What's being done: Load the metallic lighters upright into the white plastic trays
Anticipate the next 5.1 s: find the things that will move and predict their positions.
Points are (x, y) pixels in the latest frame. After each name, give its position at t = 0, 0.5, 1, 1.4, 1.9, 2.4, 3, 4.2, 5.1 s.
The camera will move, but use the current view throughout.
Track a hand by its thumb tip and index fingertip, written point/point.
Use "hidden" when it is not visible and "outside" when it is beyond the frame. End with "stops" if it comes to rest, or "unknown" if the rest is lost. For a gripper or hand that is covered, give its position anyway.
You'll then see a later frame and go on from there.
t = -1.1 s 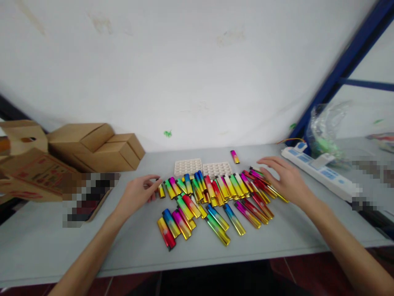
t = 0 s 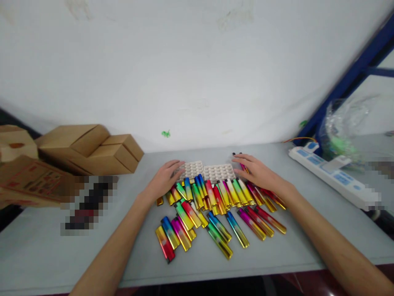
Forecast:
magenta and gold lighter: (244, 169) (246, 168) (245, 166) (244, 166) (246, 158) (233, 166) (238, 164) (264, 148) (239, 170)
small black lighter cap: (234, 154) (234, 154) (234, 154) (234, 154) (232, 150) (212, 158) (212, 166) hidden hidden
small dark lighter nozzle part: (241, 153) (241, 153) (241, 153) (241, 153) (241, 153) (241, 153) (241, 153) (240, 152) (223, 166)
left hand: (184, 169)/(185, 163) (178, 167)/(178, 164) (181, 165)/(181, 162) (234, 156)/(234, 150) (231, 153)/(234, 150) (217, 163)/(212, 158) (215, 170)/(212, 170) (239, 153)/(240, 156) (224, 164)/(223, 170)
right hand: (236, 171)/(231, 161) (245, 167)/(248, 161) (246, 162)/(246, 158) (245, 150)/(243, 149) (242, 159)/(245, 161) (230, 172)/(228, 165) (233, 168)/(231, 162) (258, 149)/(257, 145) (225, 172)/(224, 171)

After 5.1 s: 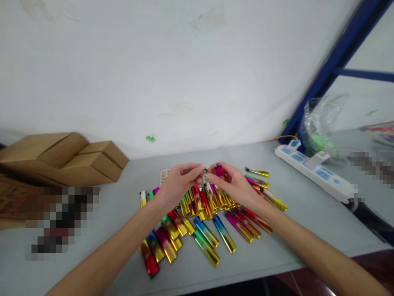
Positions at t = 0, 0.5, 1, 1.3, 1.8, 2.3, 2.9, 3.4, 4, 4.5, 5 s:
magenta and gold lighter: (222, 173) (216, 185) (210, 190) (209, 189) (210, 186) (209, 188) (211, 188) (211, 186) (207, 193) (206, 194) (210, 196)
small dark lighter nozzle part: (205, 170) (200, 183) (201, 191) (202, 193) (200, 189) (200, 194) (201, 189) (201, 189) (195, 193) stops
left hand: (206, 168)/(207, 174) (198, 183)/(200, 185) (198, 194)/(204, 194) (199, 198)/(204, 192) (199, 193)/(202, 190) (199, 198)/(204, 194) (201, 201)/(204, 195) (201, 199)/(203, 195) (195, 198)/(195, 192) (194, 196)/(195, 190) (195, 199)/(198, 195)
right hand: (207, 177)/(207, 176) (199, 188)/(200, 188) (199, 198)/(198, 201) (200, 196)/(205, 201) (199, 191)/(208, 197) (201, 193)/(208, 201) (201, 196)/(206, 202) (200, 195)/(205, 197) (205, 199)/(194, 190) (206, 199)/(194, 191) (207, 202)/(194, 194)

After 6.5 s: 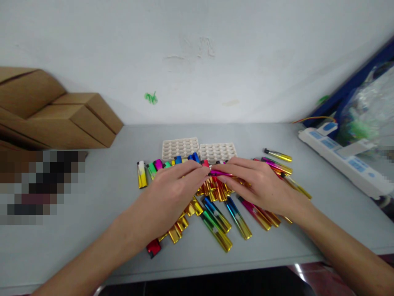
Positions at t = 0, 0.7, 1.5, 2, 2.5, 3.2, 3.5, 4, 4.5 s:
left hand: (201, 182)/(208, 180) (213, 176)/(217, 169) (212, 175)/(218, 172) (218, 176)/(220, 170) (216, 175)/(221, 159) (217, 173)/(219, 165) (215, 175)/(221, 167) (216, 175)/(221, 167) (212, 175)/(218, 169)
right hand: (221, 180)/(209, 171) (226, 179)/(210, 170) (225, 180)/(212, 172) (224, 178)/(210, 169) (224, 178)/(216, 156) stops

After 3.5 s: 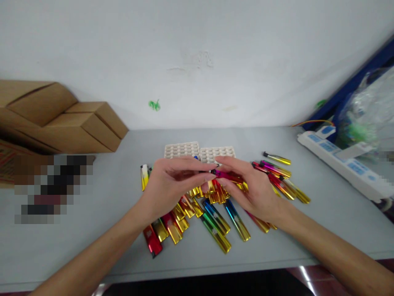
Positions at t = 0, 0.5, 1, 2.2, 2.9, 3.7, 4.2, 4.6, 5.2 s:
left hand: (213, 177)/(218, 169) (214, 178)/(219, 170) (211, 178)/(216, 172) (216, 177)/(214, 168) (207, 167)/(206, 163) (217, 183)/(216, 176) (219, 185)/(217, 182) (216, 182)/(222, 179) (214, 180)/(219, 180)
right hand: (221, 183)/(213, 160) (222, 184)/(214, 160) (223, 184)/(213, 158) (224, 184)/(213, 174) (229, 184)/(225, 170) (220, 191)/(220, 172) (219, 196)/(220, 182) (220, 192)/(222, 181) (218, 189)/(219, 178)

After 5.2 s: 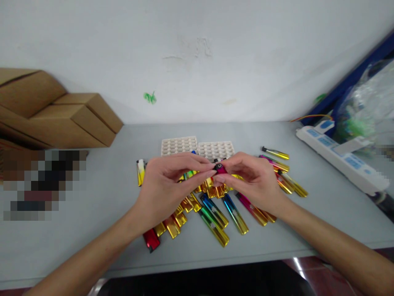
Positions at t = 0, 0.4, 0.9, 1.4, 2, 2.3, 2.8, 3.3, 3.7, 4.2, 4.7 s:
magenta and gold lighter: (222, 171) (221, 174) (230, 200) (230, 191) (220, 176) (220, 181) (173, 164) (171, 160) (177, 160) (180, 160) (153, 135)
small black lighter cap: (216, 167) (213, 171) (214, 194) (215, 181) hidden hidden hidden hidden hidden hidden hidden
left hand: (212, 174)/(217, 173) (212, 176)/(213, 167) (219, 204)/(219, 193) (216, 188)/(218, 179) (216, 172)/(224, 162) (221, 174)/(229, 181) (179, 135)/(178, 148) (182, 150)/(179, 161) (188, 154)/(185, 159) (191, 155)/(186, 159) (164, 119)/(156, 128)
right hand: (217, 183)/(217, 172) (217, 184)/(218, 177) (220, 205)/(219, 200) (219, 190)/(214, 190) (219, 184)/(219, 172) (218, 187)/(226, 171) (241, 148)/(233, 134) (235, 161)/(223, 160) (231, 163)/(220, 162) (231, 163)/(220, 161) (229, 166)/(219, 163)

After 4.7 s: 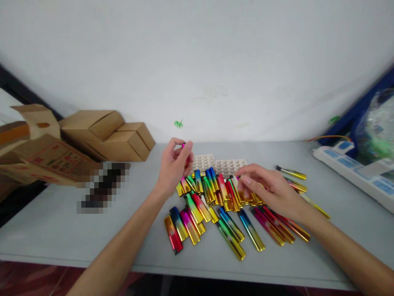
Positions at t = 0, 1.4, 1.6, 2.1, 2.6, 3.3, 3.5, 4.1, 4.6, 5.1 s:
silver and gold lighter: (169, 184) (169, 184) (169, 184) (169, 184) (169, 184) (161, 185) (163, 189) (169, 153) (178, 157) (186, 169)
left hand: (194, 143)/(187, 149) (190, 148)/(186, 143) (190, 150)/(186, 144) (190, 153)/(186, 148) (189, 155)/(187, 146) (176, 177)/(164, 182) (173, 178)/(163, 181) (171, 144)/(168, 144) (181, 147)/(188, 156) (191, 157)/(186, 173)
right hand: (244, 180)/(235, 178) (240, 184)/(232, 179) (238, 187)/(231, 181) (240, 186)/(232, 183) (244, 186)/(237, 184) (244, 186)/(238, 184) (243, 186)/(238, 184) (231, 166)/(225, 163) (213, 167)/(204, 162) (213, 167)/(205, 164)

